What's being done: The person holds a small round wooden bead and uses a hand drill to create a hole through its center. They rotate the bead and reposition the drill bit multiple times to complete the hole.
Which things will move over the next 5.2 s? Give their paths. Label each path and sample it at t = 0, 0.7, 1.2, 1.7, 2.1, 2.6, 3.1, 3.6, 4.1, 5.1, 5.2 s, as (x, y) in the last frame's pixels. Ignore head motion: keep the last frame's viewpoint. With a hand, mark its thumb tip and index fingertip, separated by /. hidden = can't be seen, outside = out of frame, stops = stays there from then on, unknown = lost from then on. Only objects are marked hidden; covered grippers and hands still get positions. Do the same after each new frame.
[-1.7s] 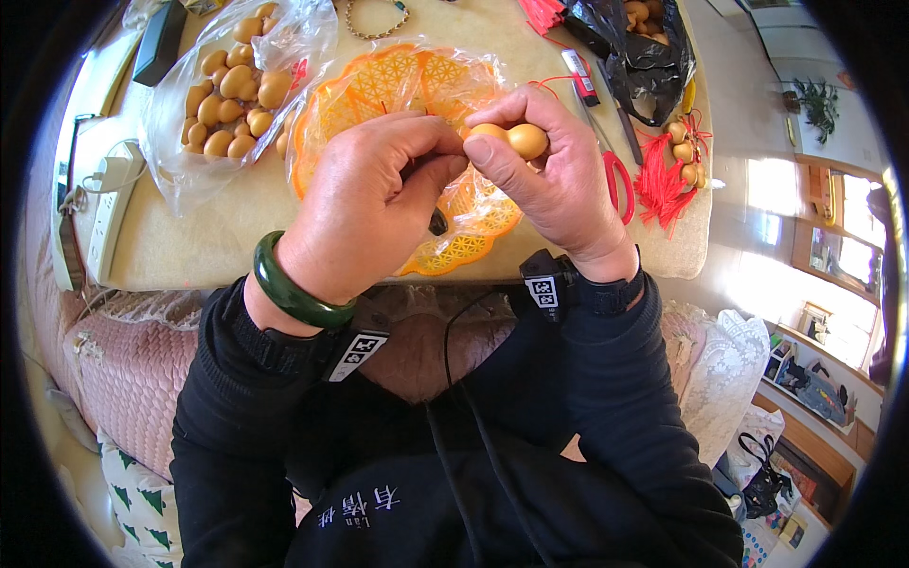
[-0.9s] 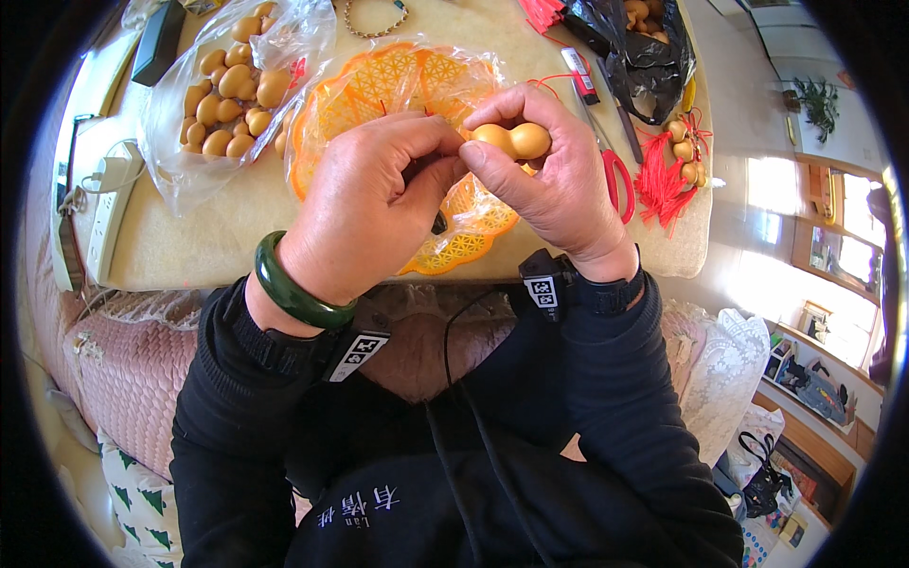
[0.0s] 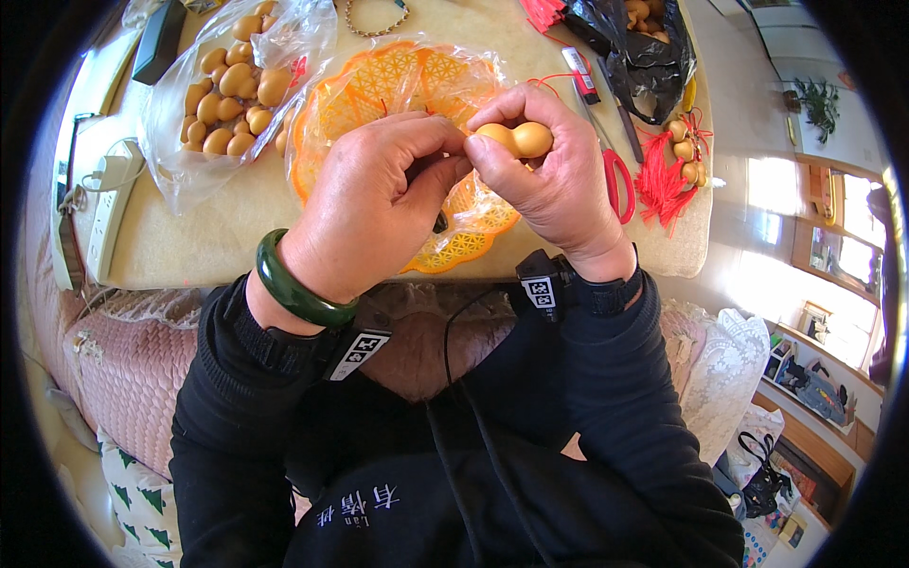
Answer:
small tan gourd-shaped bead: (517, 139) (518, 140) (518, 140) (514, 140) (517, 141) (521, 140) (521, 140) (522, 141) (524, 142) (539, 148) (542, 148)
left hand: (460, 167)/(463, 158) (459, 171)/(461, 162) (459, 170)/(460, 161) (461, 169)/(461, 161) (462, 171)/(464, 162) (464, 170)/(461, 164) (463, 169)/(468, 158) (467, 169)/(467, 160) (467, 170)/(466, 165) (476, 177)/(485, 166) (476, 179)/(487, 168)

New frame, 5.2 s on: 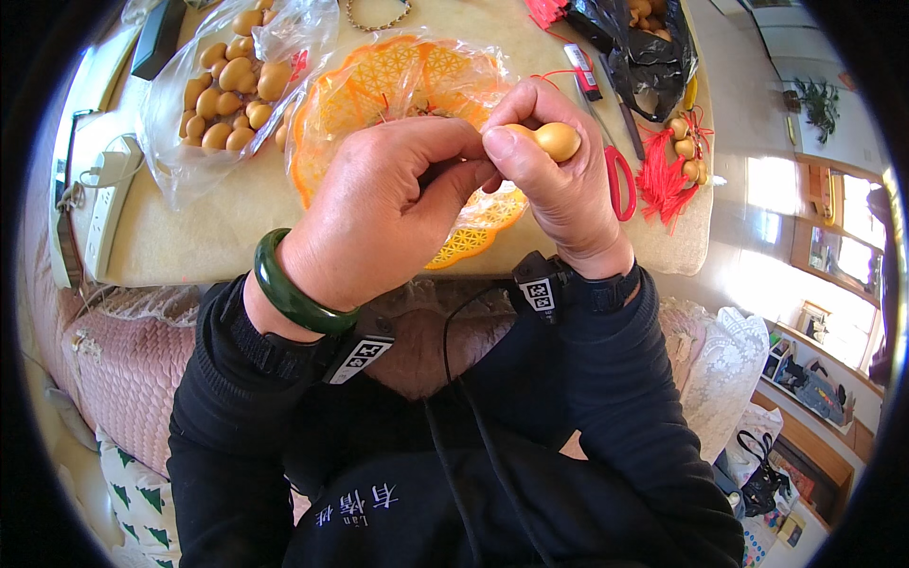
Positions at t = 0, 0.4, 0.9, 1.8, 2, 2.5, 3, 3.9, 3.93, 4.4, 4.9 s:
left hand: (476, 171)/(488, 161) (476, 173)/(487, 163) (478, 168)/(487, 162) (475, 163)/(477, 156) (476, 168)/(477, 161) (472, 169)/(474, 159) stops
right hand: (482, 136)/(495, 143) (485, 135)/(495, 144) (481, 133)/(493, 143) (474, 134)/(490, 142) (474, 143)/(490, 145) (471, 138)/(488, 147) (474, 126)/(489, 149) (480, 118)/(490, 133) (479, 119)/(489, 132) (472, 133)/(484, 134) (461, 145)/(482, 136)

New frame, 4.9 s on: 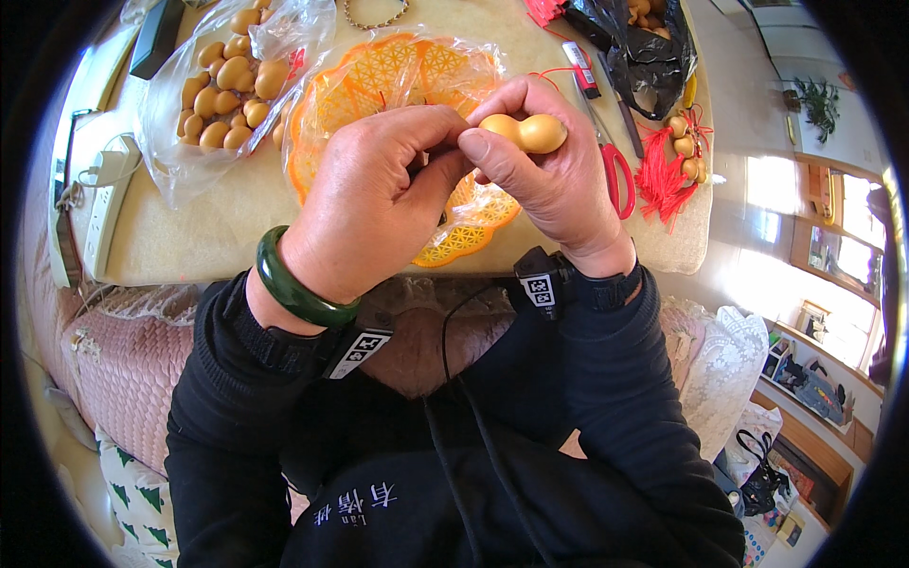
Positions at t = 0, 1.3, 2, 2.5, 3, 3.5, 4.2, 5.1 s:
small tan gourd-shaped bead: (524, 132) (525, 127) (517, 108) (524, 119) stops
right hand: (458, 143)/(479, 133) (469, 133)/(478, 117) (475, 123)/(482, 96) (466, 133)/(496, 119) (468, 132)/(487, 113) stops

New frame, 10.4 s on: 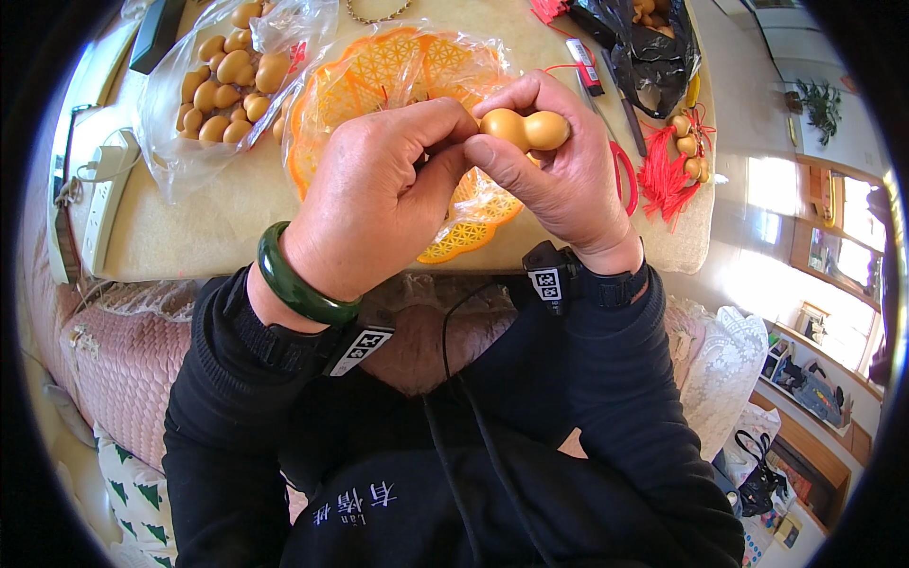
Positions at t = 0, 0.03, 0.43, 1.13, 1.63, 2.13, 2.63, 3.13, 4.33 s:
small tan gourd-shaped bead: (525, 129) (526, 129) (526, 128) (525, 120) (521, 117) (521, 120) (521, 122) (521, 125) (450, 35)
thin dark metal hand drill: hidden hidden hidden hidden (449, 149) (448, 151) (448, 153) (449, 156) (422, 174)
left hand: (467, 152)/(467, 149) (467, 152)/(468, 148) (468, 153)/(466, 151) (473, 150)/(469, 148) (489, 163)/(478, 123) (501, 165)/(482, 120) (503, 168)/(492, 115) (504, 168)/(499, 111) (427, 51)/(449, 42)
right hand: (468, 151)/(486, 119) (468, 151)/(486, 119) (470, 149)/(487, 119) (482, 135)/(483, 111) (478, 122)/(485, 100) (487, 118)/(486, 96) (485, 117)/(487, 88) (485, 116)/(485, 90) (429, 121)/(437, 120)

